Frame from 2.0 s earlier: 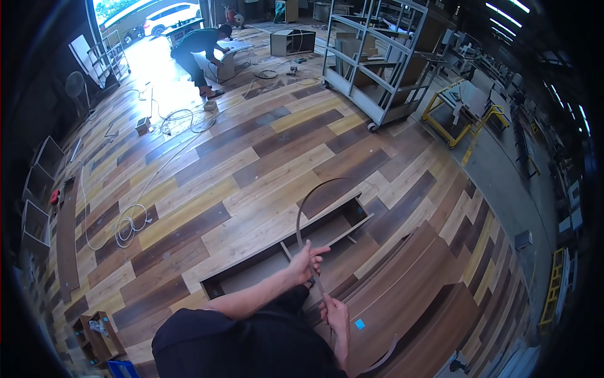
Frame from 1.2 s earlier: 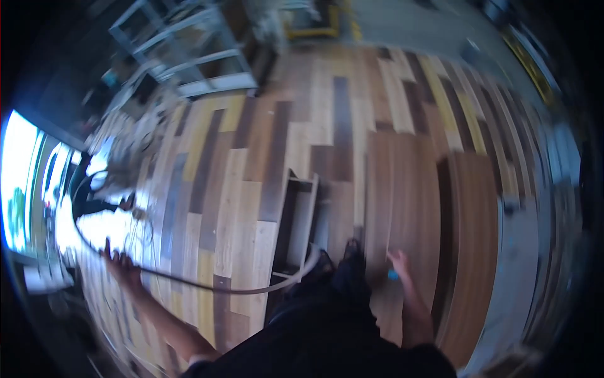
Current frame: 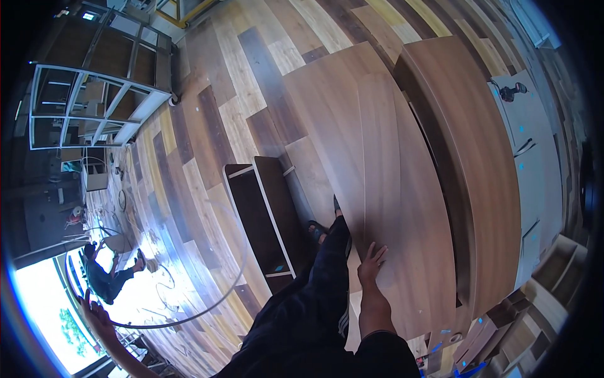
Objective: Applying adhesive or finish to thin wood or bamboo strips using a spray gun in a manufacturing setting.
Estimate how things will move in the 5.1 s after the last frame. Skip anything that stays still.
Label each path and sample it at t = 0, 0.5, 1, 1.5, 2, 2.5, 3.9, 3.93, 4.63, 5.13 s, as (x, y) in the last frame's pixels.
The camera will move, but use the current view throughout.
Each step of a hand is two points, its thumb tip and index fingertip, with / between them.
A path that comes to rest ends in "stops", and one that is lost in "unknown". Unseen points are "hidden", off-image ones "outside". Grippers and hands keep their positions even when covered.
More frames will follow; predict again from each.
thin brown edge-banding strip: (115, 323) (121, 309) (127, 315) (140, 308) (131, 274) (132, 267) (127, 37) (128, 36) outside outside
long brown wooden panel with rounded corner and blue sticker: (380, 184) (380, 184) (380, 184) (369, 161) (394, 152) (375, 136) outside outside outside outside
left hand: (81, 297)/(85, 289) (90, 278)/(98, 271) (97, 288)/(104, 282) (102, 277)/(111, 271) (92, 251)/(97, 243) (97, 252)/(107, 242) (122, 34)/(124, 37) (123, 32)/(125, 36) outside/(130, 0) outside
right hand: (365, 264)/(376, 243) (370, 223)/(393, 194) (368, 220)/(388, 187) (378, 219)/(393, 189) (399, 203)/(406, 198) (373, 157)/(382, 150) outside outside outside outside

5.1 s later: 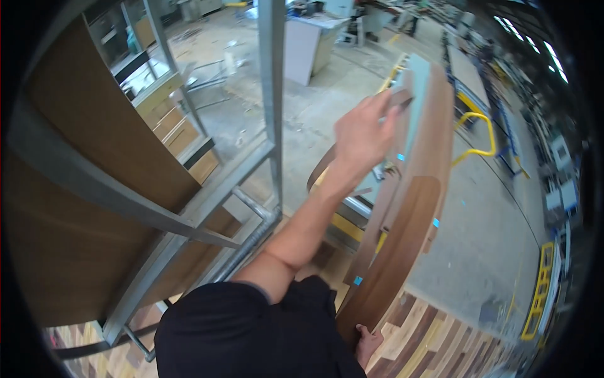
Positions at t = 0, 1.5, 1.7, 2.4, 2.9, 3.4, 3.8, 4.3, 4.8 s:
thin brown edge-banding strip: (398, 99) (292, 38) (272, 46) (249, 50) (241, 25) (199, 28) (196, 25) (178, 24) (164, 37)
long brown wooden panel with rounded corner and blue sticker: (394, 263) (375, 136) (354, 114) (293, 70) (284, 47) (259, 27) (241, 20) (217, 16) (184, 28)
left hand: (390, 111)/(382, 91) (288, 30)/(282, 28) (269, 40)/(265, 38) (254, 41)/(255, 44) (239, 27)/(235, 27) (202, 29)/(201, 32) (188, 24)/(188, 26) (177, 22)/(174, 26) (164, 36)/(167, 36)
right hand: (358, 327)/(363, 324) (383, 187)/(384, 186) (363, 152)/(366, 154) (310, 82)/(314, 86) (304, 49)/(307, 50) (276, 25)/(277, 26) (255, 16)/(255, 17) (228, 11)/(228, 12) (194, 19)/(194, 20)

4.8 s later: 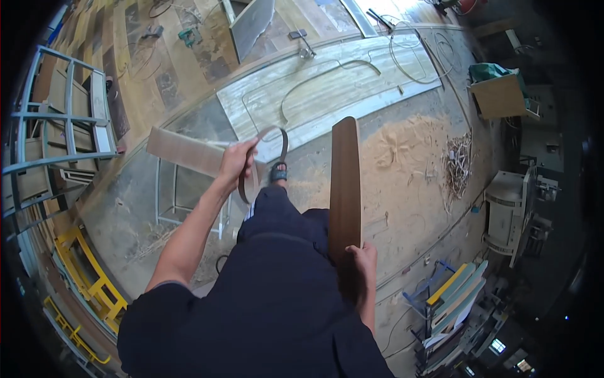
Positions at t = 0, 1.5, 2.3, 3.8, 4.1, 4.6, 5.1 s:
thin brown edge-banding strip: (259, 138) (379, 185) (364, 256) (234, 276) (216, 278) (197, 293) (267, 314)
long brown wooden panel with rounded corner and blue sticker: (345, 208) (409, 109) (382, 147) (210, 252) (196, 248) (189, 224) (194, 202)
left hand: (252, 140)/(255, 153) (381, 190)/(396, 198) (368, 251)/(370, 249) (210, 262)/(214, 264) (192, 258)/(195, 259) (206, 298)/(212, 295) (273, 318)/(280, 317)
right hand: (350, 251)/(352, 248) (417, 114)/(416, 113) (392, 143)/(390, 141) (274, 151)/(295, 151) (252, 186)/(278, 187) (220, 191)/(244, 186) (227, 184)/(244, 184)

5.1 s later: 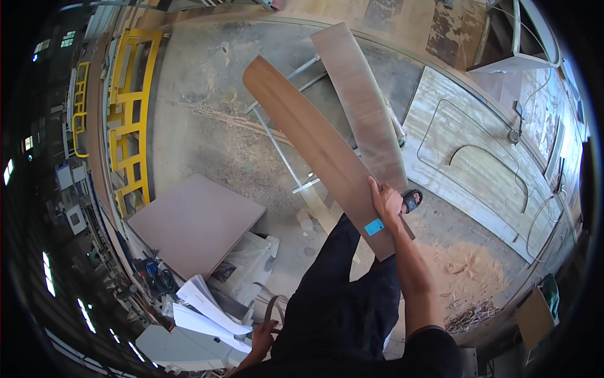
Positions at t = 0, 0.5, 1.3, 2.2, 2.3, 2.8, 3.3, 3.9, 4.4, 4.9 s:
thin brown edge-banding strip: (269, 310) (277, 296) (274, 291) (284, 282) (292, 279) (371, 294) (403, 311) (467, 344) (497, 374) (517, 366)
long brown wooden panel with rounded corner and blue sticker: (319, 151) (333, 137) (363, 127) (366, 121) (368, 122) (369, 129) stops
left hand: (271, 321)/(276, 322) (278, 310)/(283, 313) (273, 307)/(279, 310) (284, 301)/(280, 298) (294, 302)/(285, 294) (357, 312)/(348, 298) (381, 328)/(380, 313) (443, 353)/(449, 343) (499, 359)/(507, 355) (517, 361)/(524, 360)
right hand: (371, 178)/(382, 192) (381, 178)/(386, 194) (396, 173)/(393, 188) (390, 173)/(391, 181) (393, 178)/(393, 184) (392, 283)/(394, 261) (423, 311)/(426, 304) (473, 351)/(474, 346) outside (511, 374)/(518, 369)

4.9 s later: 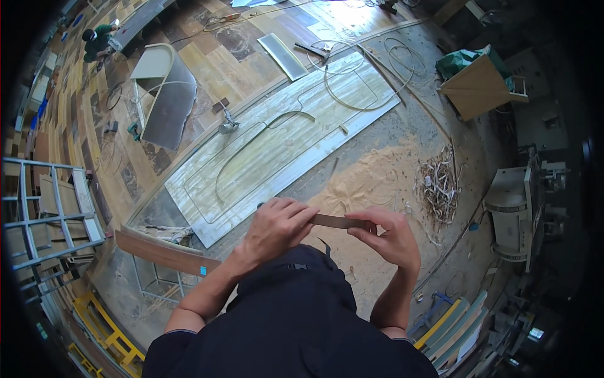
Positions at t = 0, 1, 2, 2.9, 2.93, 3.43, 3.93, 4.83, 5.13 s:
thin brown edge-banding strip: (332, 221) (290, 148) (245, 217) (216, 177) (226, 171) hidden hidden hidden hidden
metal spray gun with cup and air hose: (228, 125) (228, 125) (228, 125) (228, 125) (228, 125) (228, 125) (228, 125) (211, 138) (166, 166)
left hand: (311, 226)/(320, 208) (269, 150)/(268, 140) (140, 254)/(155, 243) (240, 187)/(242, 194) (243, 190)/(245, 196) (298, 235)/(307, 243) (321, 258)/(336, 262) (322, 264)/(331, 265) (301, 255)/(300, 253)
right hand: (353, 232)/(347, 216) (293, 169)/(292, 167) (327, 154)/(330, 150) (226, 178)/(225, 177) (225, 176)/(224, 176) (227, 112)/(224, 113) (231, 118)/(227, 122) (219, 131)/(221, 131) (181, 157)/(182, 159)

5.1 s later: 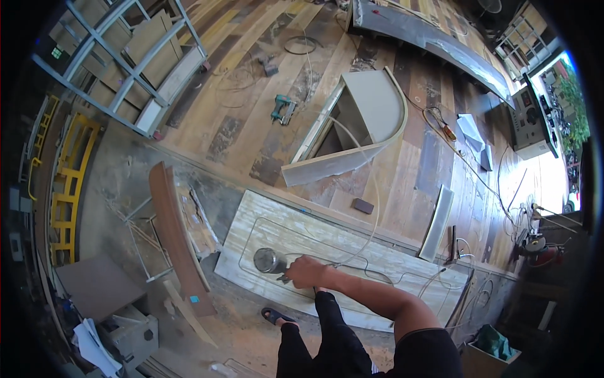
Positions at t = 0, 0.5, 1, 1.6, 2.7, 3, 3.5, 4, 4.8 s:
thin brown edge-banding strip: hidden outside (192, 369) (216, 359) (255, 374) (254, 371) (224, 323) (240, 316) (218, 263)
metal spray gun with cup and air hose: (275, 266) (132, 361) (142, 373) (220, 341) (237, 273) (225, 227) (171, 100) (100, 76) (85, 205)
left hand: outside outside (202, 370)/(204, 375) (210, 357)/(212, 361) (250, 373)/(259, 374) (260, 365)/(262, 366) (237, 319)/(239, 323) (260, 281)/(263, 286) (180, 234)/(184, 236)
right hand: (298, 280)/(295, 276) outside/(158, 371) outside (229, 363)/(228, 358) (237, 304)/(237, 303) (221, 257)/(222, 256) (159, 110)/(154, 124) (94, 84)/(93, 101) (87, 201)/(99, 204)

